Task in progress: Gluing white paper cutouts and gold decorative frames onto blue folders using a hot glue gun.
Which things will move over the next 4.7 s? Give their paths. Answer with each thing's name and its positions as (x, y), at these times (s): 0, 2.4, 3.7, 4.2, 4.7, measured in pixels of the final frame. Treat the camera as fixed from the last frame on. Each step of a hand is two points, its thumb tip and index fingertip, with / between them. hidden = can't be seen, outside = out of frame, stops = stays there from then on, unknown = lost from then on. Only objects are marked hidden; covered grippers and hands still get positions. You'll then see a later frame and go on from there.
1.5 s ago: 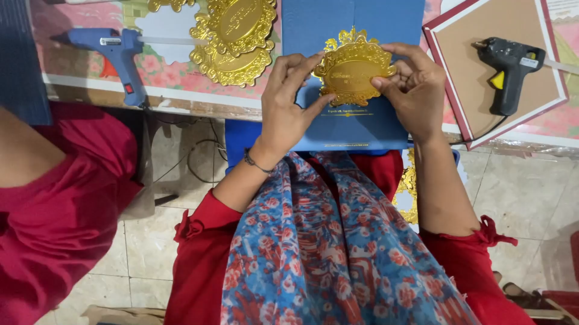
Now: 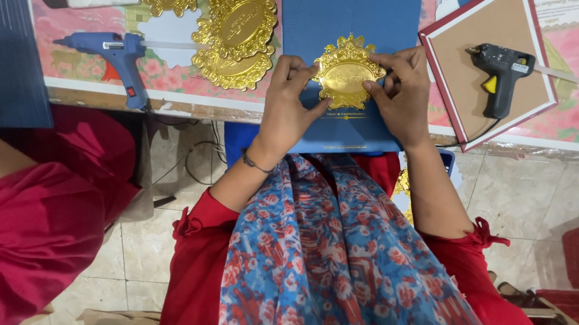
black hot glue gun: (503, 69) (503, 69) (503, 69) (503, 69) (534, 63)
gold oval decorative frame: (244, 23) (244, 23) (244, 23) (244, 46) (221, 52)
left hand: (331, 99)/(318, 71) (288, 32)/(302, 3) (336, 20)/outside (261, 61)/outside (235, 44)/(217, 21)

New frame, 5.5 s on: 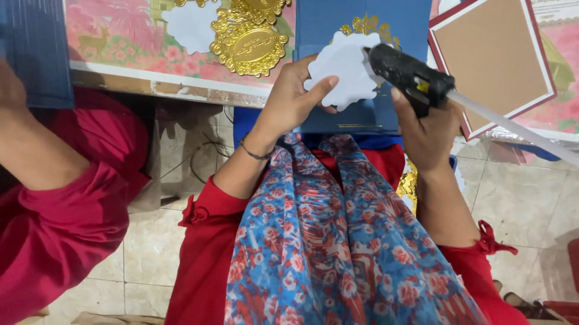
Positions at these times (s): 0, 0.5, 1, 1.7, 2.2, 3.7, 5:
black hot glue gun: (413, 78) (404, 81) (406, 83) (398, 100) (519, 52) (509, 61) (509, 61)
gold oval decorative frame: (346, 70) (340, 62) (336, 63) (328, 58) (311, 40) (368, 52) (363, 55)
left hand: (338, 78)/(345, 61) (331, 72)/(338, 59) (325, 71)/(331, 53) (318, 68)/(323, 49) (297, 56)/(295, 42) (343, 75)/(335, 39) (343, 77)/(333, 46)
right hand: (399, 90)/(398, 116) (394, 100)/(408, 94) (396, 97)/(402, 109) (390, 114)/(395, 110) (532, 59)/(528, 74) (381, 57)/(391, 29) (380, 57)/(391, 31)

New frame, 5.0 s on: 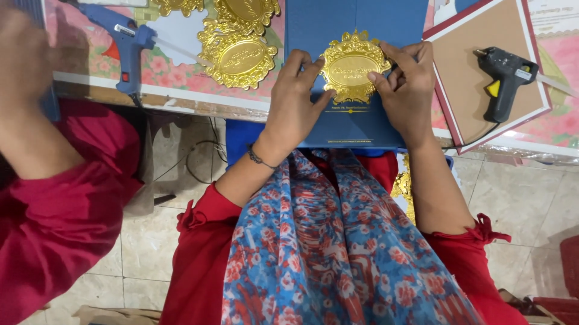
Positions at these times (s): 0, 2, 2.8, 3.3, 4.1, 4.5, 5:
gold oval decorative frame: (240, 60) (240, 60) (240, 60) (240, 60) (240, 60) (241, 73) (238, 82)
left hand: (334, 91)/(323, 60) (337, 151)/(358, 76) outside unknown

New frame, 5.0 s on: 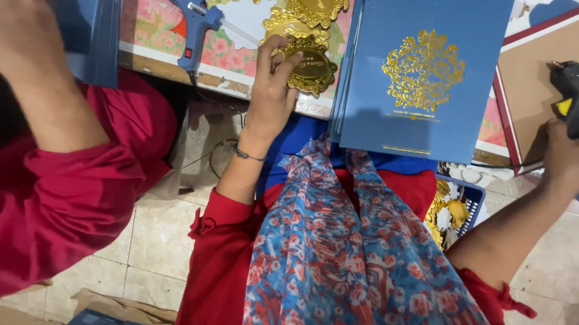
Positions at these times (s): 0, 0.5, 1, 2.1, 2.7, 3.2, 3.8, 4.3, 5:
black hot glue gun: (568, 86) (568, 86) (568, 86) (568, 86) outside (474, 132) (464, 136) (464, 137) (497, 138)
gold oval decorative frame: (307, 67) (347, 92) (430, 146) (464, 135) (426, 98) (444, 123) (437, 109) (431, 111) (430, 96)
left hand: (286, 81)/(302, 55) (296, 96)/(321, 83) (371, 137)/(386, 136) (353, 114)/(386, 114) (378, 95)/(383, 90) (393, 110)/(394, 106) (390, 101)/(385, 106) (385, 101)/(378, 109) (367, 99)/(366, 101)
right hand: (554, 118)/(553, 129) (563, 122)/(562, 124) (427, 139)/(432, 142) (557, 130)/(563, 131) (563, 127)/outside (458, 140)/(454, 147) (440, 147)/(458, 139) (436, 146)/(454, 146) (488, 140)/(508, 141)

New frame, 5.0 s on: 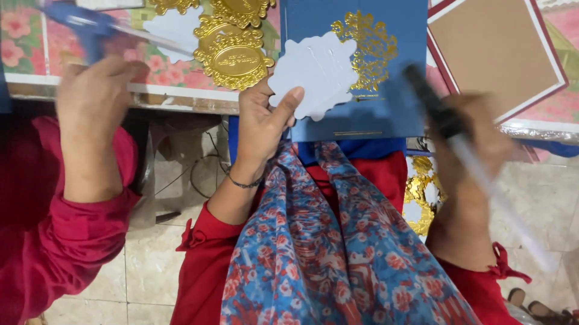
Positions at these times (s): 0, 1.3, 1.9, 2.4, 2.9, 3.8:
black hot glue gun: (436, 107) (514, 48) stops
gold oval decorative frame: (314, 76) (385, 46) (365, 56) (362, 57) (359, 57) (357, 56)
left hand: (300, 91)/(301, 93) (314, 57)/(321, 48) (337, 73)/(327, 40) (338, 78)/(327, 45) (336, 80)/(324, 46) (330, 81)/(335, 52)
right hand: (430, 110)/(448, 107) (400, 56)/(431, 27) (380, 62)/(405, 37) (376, 61)/(397, 34) (375, 65)/(397, 25) (376, 57)/(370, 47)

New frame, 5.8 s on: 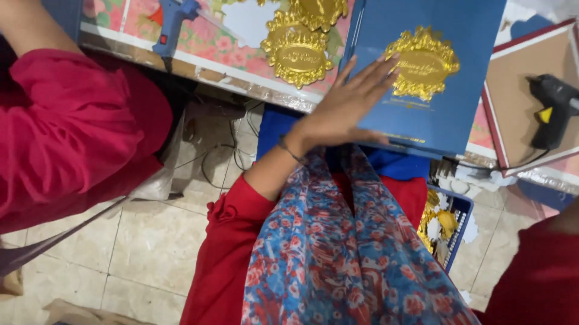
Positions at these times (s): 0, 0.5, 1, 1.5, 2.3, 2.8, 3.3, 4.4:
gold oval decorative frame: (300, 58) (300, 56) (301, 59) (352, 114) (358, 113) (364, 132) (364, 147) (355, 86)
blue folder with gold ornament: hidden (443, 63) (426, 69) stops
left hand: (390, 144)/(398, 74) (296, 91)/(292, 28) (306, 92)/(286, 22) (349, 147)/(352, 74) (360, 116)/(349, 121) (357, 135)/(346, 137) (362, 149)/(361, 148) (345, 108)/(338, 74)

